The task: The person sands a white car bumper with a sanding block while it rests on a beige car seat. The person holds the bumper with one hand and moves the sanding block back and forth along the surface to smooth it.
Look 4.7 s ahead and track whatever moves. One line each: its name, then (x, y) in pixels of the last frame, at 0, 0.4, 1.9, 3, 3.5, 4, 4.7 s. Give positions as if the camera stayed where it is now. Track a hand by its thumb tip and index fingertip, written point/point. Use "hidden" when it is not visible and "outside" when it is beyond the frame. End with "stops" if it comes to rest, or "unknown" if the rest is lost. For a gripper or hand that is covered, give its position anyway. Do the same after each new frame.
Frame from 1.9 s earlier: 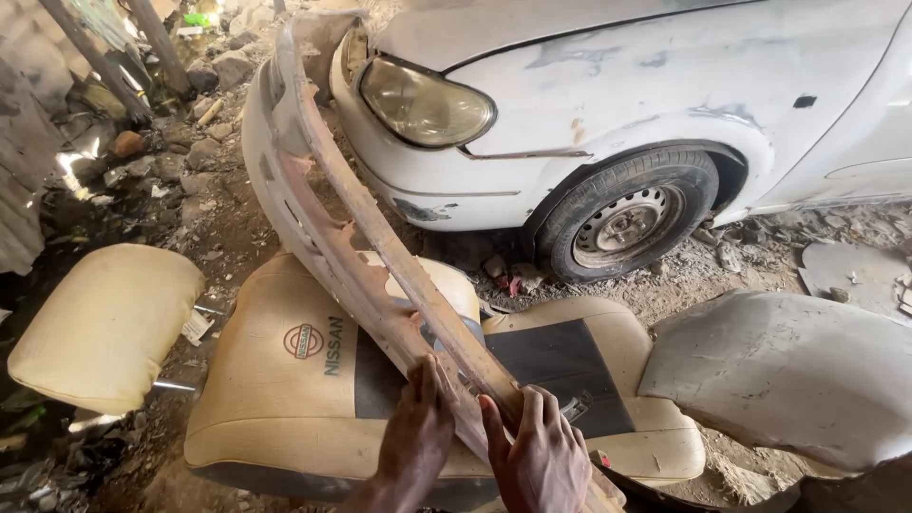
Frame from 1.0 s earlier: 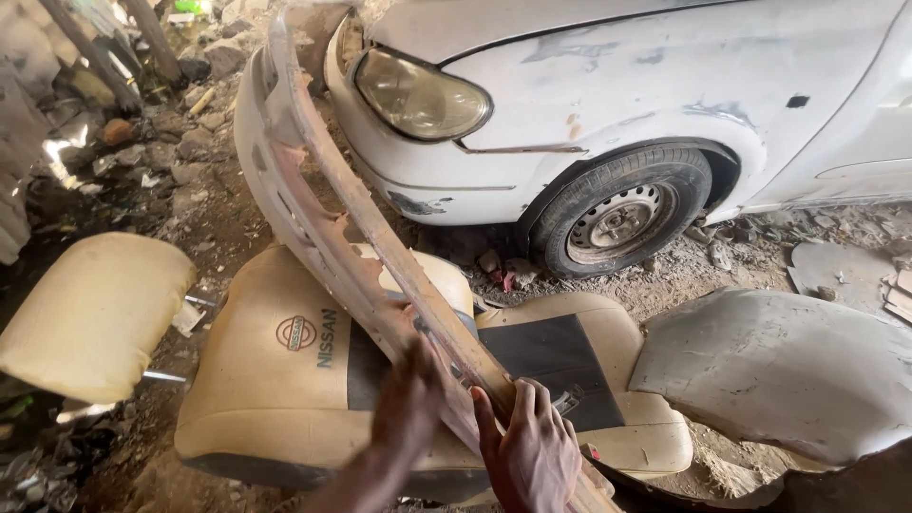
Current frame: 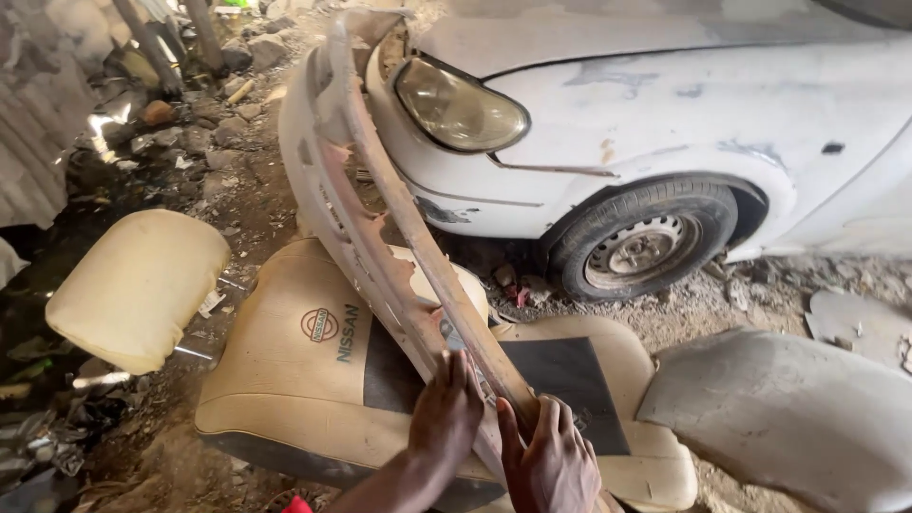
small reddish-brown sanding block: (456, 358) (452, 348) (399, 294) (421, 324) (412, 309) (403, 296) (423, 335)
left hand: (455, 395)/(463, 364) (451, 381)/(456, 362) (398, 330)/(406, 292) (420, 361)/(429, 323) (407, 338)/(413, 307) (399, 329)/(409, 293) (416, 374)/(430, 338)

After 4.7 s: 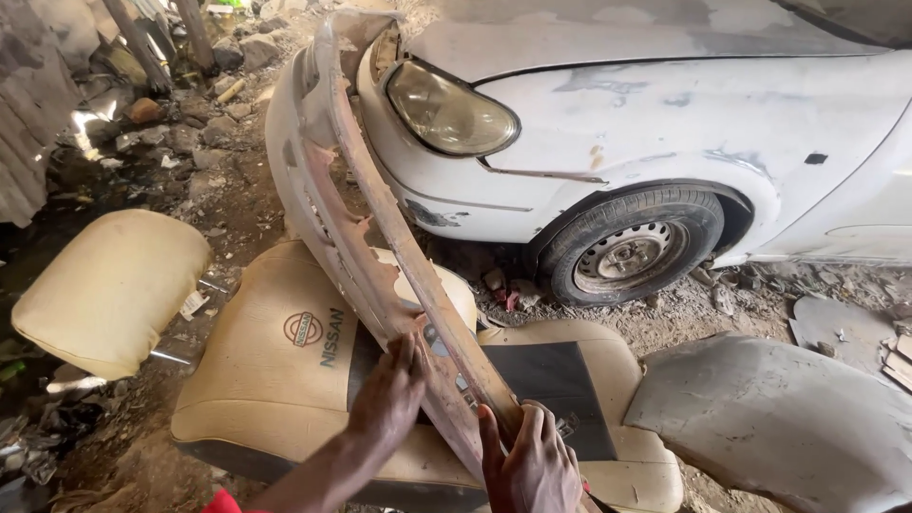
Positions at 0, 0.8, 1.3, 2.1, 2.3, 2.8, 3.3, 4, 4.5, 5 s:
small reddish-brown sanding block: (409, 341) (400, 328) (389, 319) (380, 272) (392, 306) (379, 295) (380, 281) (390, 303) (379, 291) (377, 276)
left hand: (402, 380)/(416, 344) (413, 362)/(404, 323) (400, 346)/(394, 321) (390, 304)/(390, 266) (390, 349)/(400, 301) (381, 326)/(391, 292) (371, 312)/(390, 280) (381, 335)/(396, 299) (370, 323)/(386, 283) (373, 305)/(387, 272)

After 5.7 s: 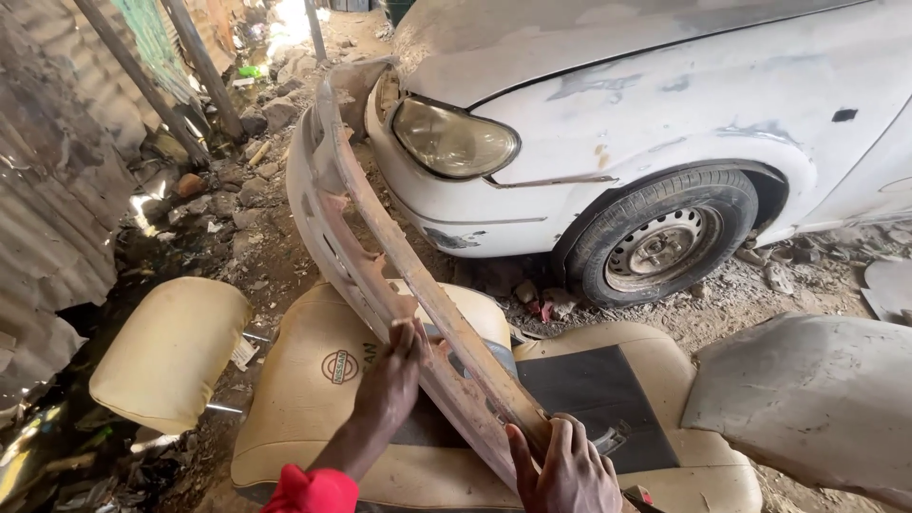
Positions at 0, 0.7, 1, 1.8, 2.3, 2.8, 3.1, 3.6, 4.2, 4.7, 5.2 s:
small reddish-brown sanding block: (408, 328) (409, 314) (419, 342) (427, 329) (468, 342) (455, 344) (460, 343) (450, 318) (449, 328) (455, 341) (456, 339)
left hand: (408, 365)/(417, 323) (425, 349)/(417, 316) (395, 384)/(429, 342) (423, 374)/(416, 323) (484, 393)/(465, 340) (482, 375)/(449, 332) (499, 369)/(454, 330) (473, 356)/(445, 310) (474, 353)/(447, 319) (485, 369)/(455, 326) (484, 367)/(453, 328)
right hand: (511, 429)/(552, 435) (511, 430)/(549, 434) (510, 425)/(551, 435) (511, 427)/(552, 436) (511, 420)/(563, 398) (548, 418)/(541, 442) (519, 423)/(542, 431) (527, 421)/(553, 427) (530, 425)/(557, 423) (530, 425)/(558, 425) (523, 425)/(552, 431)

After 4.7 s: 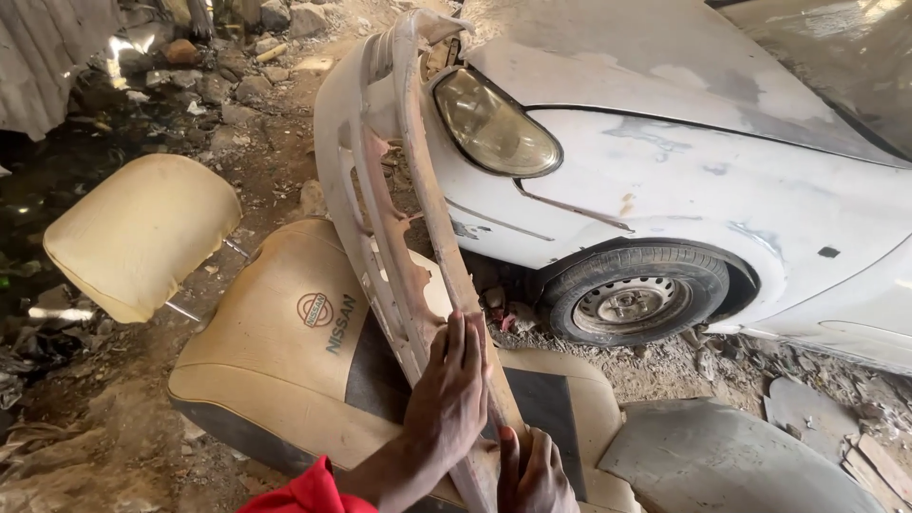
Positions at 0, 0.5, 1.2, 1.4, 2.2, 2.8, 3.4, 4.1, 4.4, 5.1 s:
small reddish-brown sanding block: (470, 329) (470, 327) (456, 293) (464, 338) (461, 305) (471, 331) (466, 304) (469, 314) (456, 288) (463, 298)
left hand: (489, 366)/(476, 315) (487, 363)/(471, 316) (472, 322)/(456, 283) (479, 364)/(466, 319) (472, 334)/(466, 294) (485, 372)/(477, 321) (482, 334)/(476, 292) (481, 346)/(474, 301) (472, 316)/(461, 271) (477, 331)/(466, 284)
right hand: (506, 430)/(525, 438) (503, 429)/(521, 441) (505, 427)/(518, 446) (503, 428)/(517, 444) (506, 428)/(515, 449) (505, 430)/(513, 446) (505, 430)/(514, 449) stops

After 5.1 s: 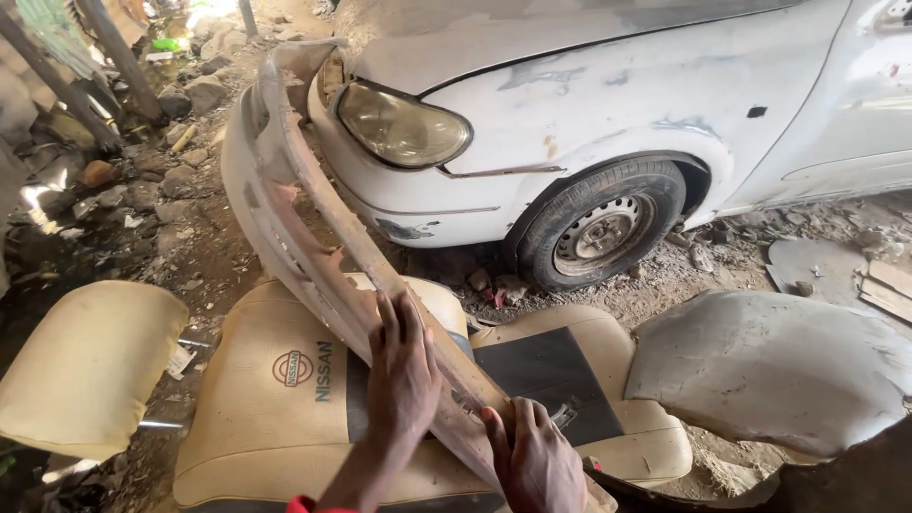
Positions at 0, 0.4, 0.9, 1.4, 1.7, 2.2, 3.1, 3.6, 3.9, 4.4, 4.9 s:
small reddish-brown sanding block: (402, 305) (399, 296) (396, 304) (401, 317) (423, 342) (431, 346) (439, 354) (409, 319) (405, 321) (397, 315) (386, 303)
left hand: (427, 330)/(401, 291) (424, 323)/(402, 286) (423, 331)/(399, 296) (426, 341)/(400, 305) (450, 372)/(426, 330) (454, 388)/(434, 337) (467, 387)/(440, 343) (425, 360)/(406, 307) (435, 363)/(409, 316) (422, 351)/(402, 307) (413, 327)/(391, 288)

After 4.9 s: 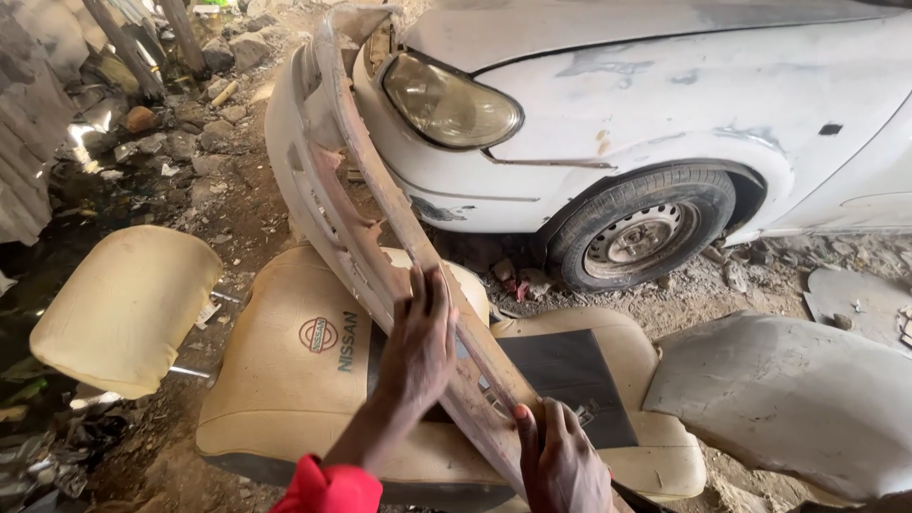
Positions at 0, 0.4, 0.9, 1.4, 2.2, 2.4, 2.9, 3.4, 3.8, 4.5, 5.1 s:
small reddish-brown sanding block: (430, 281) (435, 284) (426, 269) (426, 260) (436, 283) (421, 252) (417, 254) (427, 264) (417, 244) (442, 288) (428, 264)
left hand: (454, 309)/(437, 267) (456, 320)/(441, 275) (448, 297)/(433, 258) (449, 285)/(431, 247) (462, 314)/(442, 272) (444, 278)/(424, 242) (442, 280)/(421, 243) (455, 296)/(430, 254) (441, 269)/(420, 233) (466, 325)/(443, 278) (455, 293)/(436, 256)

